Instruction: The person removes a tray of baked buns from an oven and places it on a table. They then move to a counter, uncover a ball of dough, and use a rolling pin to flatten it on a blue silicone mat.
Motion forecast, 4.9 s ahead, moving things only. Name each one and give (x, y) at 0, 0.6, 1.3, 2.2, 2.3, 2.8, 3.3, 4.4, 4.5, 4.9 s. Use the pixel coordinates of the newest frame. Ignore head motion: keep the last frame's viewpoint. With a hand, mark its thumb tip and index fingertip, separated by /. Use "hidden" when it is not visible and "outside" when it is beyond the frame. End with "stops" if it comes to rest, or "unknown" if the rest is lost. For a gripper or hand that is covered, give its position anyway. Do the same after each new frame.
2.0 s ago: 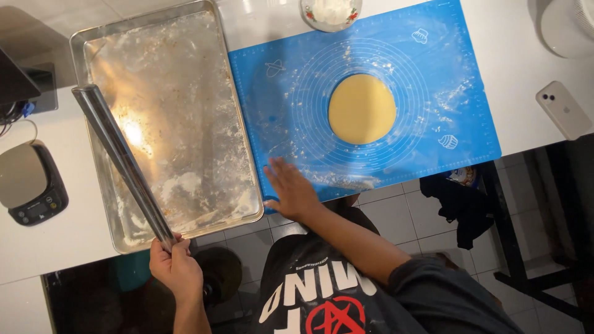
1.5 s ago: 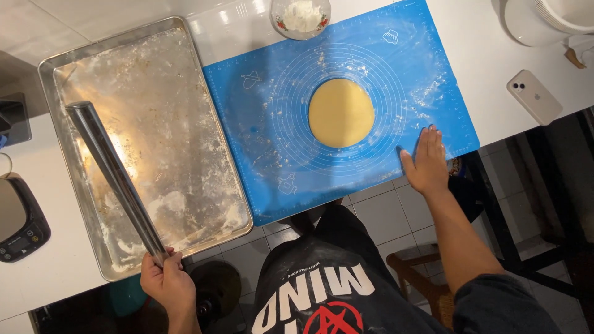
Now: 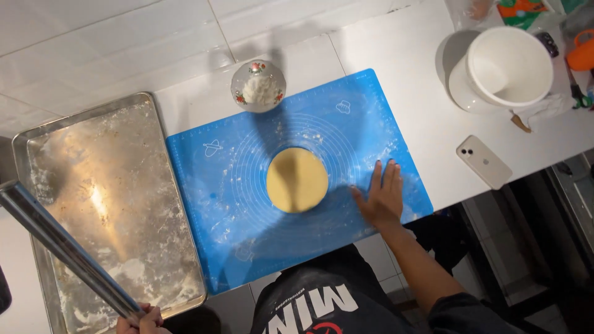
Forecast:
steel rolling pin: (74, 253) (92, 327) outside (42, 320) (74, 279) (272, 184) (302, 179) (285, 142) (286, 145) (295, 173)
yellow dough: (297, 180) (297, 180) (297, 180) (297, 180) (297, 180) (297, 180) (299, 176) (296, 164) stops
left hand: (157, 306)/(151, 308) outside outside outside outside (230, 235)/(230, 232) (264, 192)/(252, 170) (251, 111)/(233, 89) (255, 120)/(235, 98) (267, 179)/(249, 161)
right hand: (353, 185)/(381, 159) (280, 94)/(274, 79) (184, 112)/(177, 114) (276, 282)/(260, 258) (313, 262)/(304, 246) (369, 216)/(393, 189) (337, 166)/(339, 150) (311, 105)/(321, 80) (312, 115)/(321, 89) (326, 172)/(331, 147)

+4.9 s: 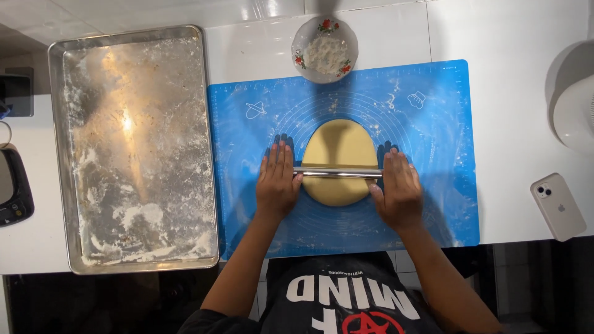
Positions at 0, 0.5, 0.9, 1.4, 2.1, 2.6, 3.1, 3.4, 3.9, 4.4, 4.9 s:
steel rolling pin: (338, 173) (340, 183) (339, 212) (335, 229) (337, 241) (341, 177) (335, 203) (333, 227) (336, 246) (342, 154) (343, 112)
yellow dough: (339, 162) (340, 169) (339, 180) (338, 191) (337, 192) (339, 186) (339, 187) (339, 196) (337, 196) (338, 180) (339, 163)
left hand: (304, 171)/(290, 145) (309, 166)/(290, 142) (303, 220)/(294, 196) (301, 233)/(294, 224) (299, 239)/(296, 223) (303, 166)/(295, 148) (301, 196)/(290, 172) (295, 239)/(292, 219) (286, 234)/(288, 229) (307, 158)/(291, 132) (301, 77)/(279, 53)
right hand: (374, 182)/(386, 153) (367, 166)/(387, 137) (363, 229)/(385, 201) (367, 248)/(383, 230) (378, 247)/(383, 235) (391, 164)/(389, 149) (368, 198)/(386, 172) (368, 240)/(381, 217) (397, 246)/(388, 245) (378, 154)/(400, 123) (379, 70)/(408, 42)

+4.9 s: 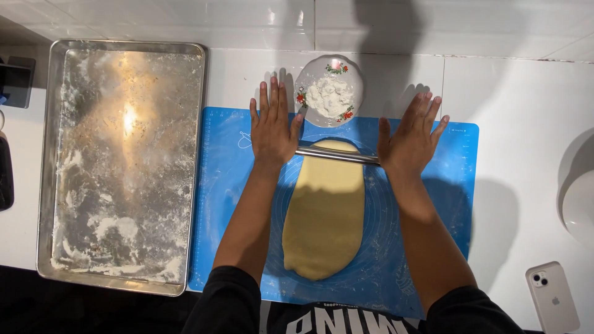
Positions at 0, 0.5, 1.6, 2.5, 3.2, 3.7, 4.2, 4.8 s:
steel rolling pin: (339, 155) (339, 145) (328, 221) (321, 261) (326, 274) (311, 232) (281, 230) (265, 211)
yellow dough: (325, 210) (324, 204) (322, 226) (319, 239) (318, 240) (308, 232) (303, 237) (293, 237)
left hand: (300, 112)/(281, 83) (297, 94)/(277, 67) (302, 195)/(287, 164) (290, 238)/(283, 212) (281, 292)/(270, 279) (313, 282)/(288, 274) (245, 259)/(214, 263) (235, 243)/(199, 252)
right hand: (384, 117)/(420, 94) (388, 100)/(401, 85) (360, 205)/(382, 178) (359, 255)/(375, 234) (390, 262)/(384, 260) (323, 187)/(309, 165) (258, 178)/(250, 141) (235, 176)/(224, 141)

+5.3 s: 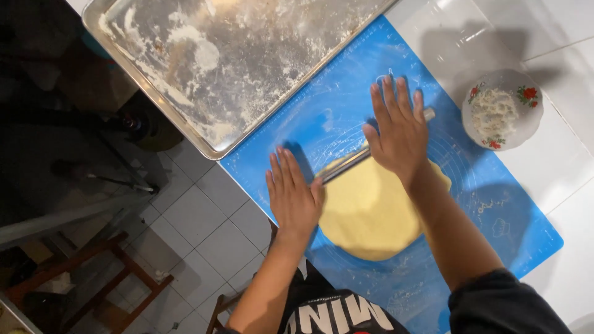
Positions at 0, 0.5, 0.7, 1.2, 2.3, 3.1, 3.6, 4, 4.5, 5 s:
steel rolling pin: (357, 157) (337, 142) (355, 154) (378, 198) (405, 241) (415, 262) (434, 279) (451, 286) (449, 276) (397, 229)
yellow dough: (376, 204) (379, 209) (379, 209) (387, 214) (389, 228) (396, 240) stops
left hand: (321, 180)/(288, 154) (309, 172)/(294, 157) (319, 184)/(308, 174) (341, 206)/(314, 180) (365, 258)/(339, 235) (372, 264)/(346, 236) (401, 297)/(388, 265) (421, 333)/(417, 307) (383, 306)/(385, 297) (353, 231)/(326, 207)
right hand: (361, 128)/(372, 88) (365, 124)/(366, 107) (396, 134)/(394, 120) (404, 154)/(414, 119) (445, 211)/(465, 174) (429, 212)/(461, 177) (439, 255)/(447, 226) (456, 281)/(455, 256) (463, 255)/(464, 255) (402, 174)/(414, 141)

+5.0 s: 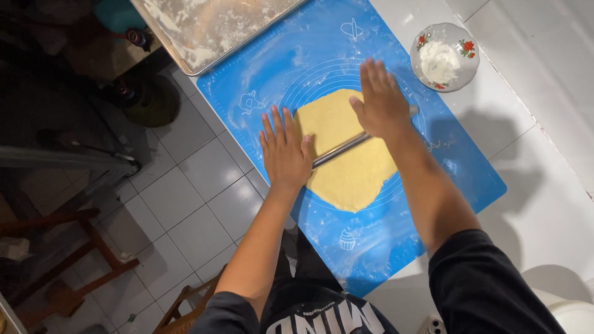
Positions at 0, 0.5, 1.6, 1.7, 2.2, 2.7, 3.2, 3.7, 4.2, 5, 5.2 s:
steel rolling pin: (348, 146) (366, 177) (392, 210) (391, 215) (353, 149) (331, 122) (332, 130) (317, 117) (323, 107) (302, 78) (298, 70)
yellow dough: (347, 151) (345, 154) (349, 158) (349, 159) (351, 155) (348, 145) (346, 142) (337, 139) (339, 136) (324, 127) (325, 125)
left hand: (306, 138)/(283, 115) (341, 195)/(321, 167) (346, 253)/(357, 226) (341, 246)/(349, 227) (309, 182)/(301, 168) (283, 120)/(248, 109) (311, 150)/(277, 122) (272, 115)/(249, 95) (283, 120)/(261, 100) (239, 54)/(213, 38) (253, 54)/(245, 51)
right hand: (355, 95)/(367, 68) (393, 153)/(405, 122) (427, 201)/(423, 182) (436, 203)/(426, 193) (403, 131)/(393, 116) (359, 73)/(366, 44) (360, 86)/(374, 52) (341, 62)/(351, 28) (355, 70)/(363, 34) (323, 4)/outside outside

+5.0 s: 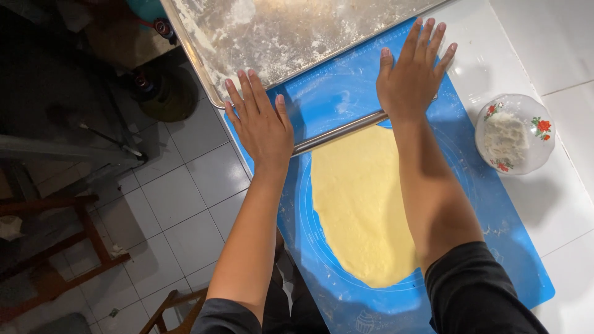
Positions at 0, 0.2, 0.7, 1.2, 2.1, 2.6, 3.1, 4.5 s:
steel rolling pin: (345, 130) (342, 121) (371, 158) (359, 159) (342, 129) (344, 108) (371, 176) (356, 169)
yellow dough: (367, 204) (369, 203) (385, 210) (382, 210) (371, 203) (380, 203) (385, 209) (377, 210)
left hand: (278, 95)/(252, 73) (296, 100)/(286, 92) (322, 187)/(315, 171) (315, 160)/(285, 131) (300, 119)/(271, 92) (302, 131)/(291, 121) (327, 166)/(311, 133) (288, 147)/(265, 129)
right hand: (386, 49)/(417, 21) (395, 33)/(405, 38) (427, 141)/(420, 134) (398, 121)/(412, 87) (373, 77)/(392, 45) (390, 104)/(389, 86) (406, 118)/(414, 86) (396, 106)/(419, 72)

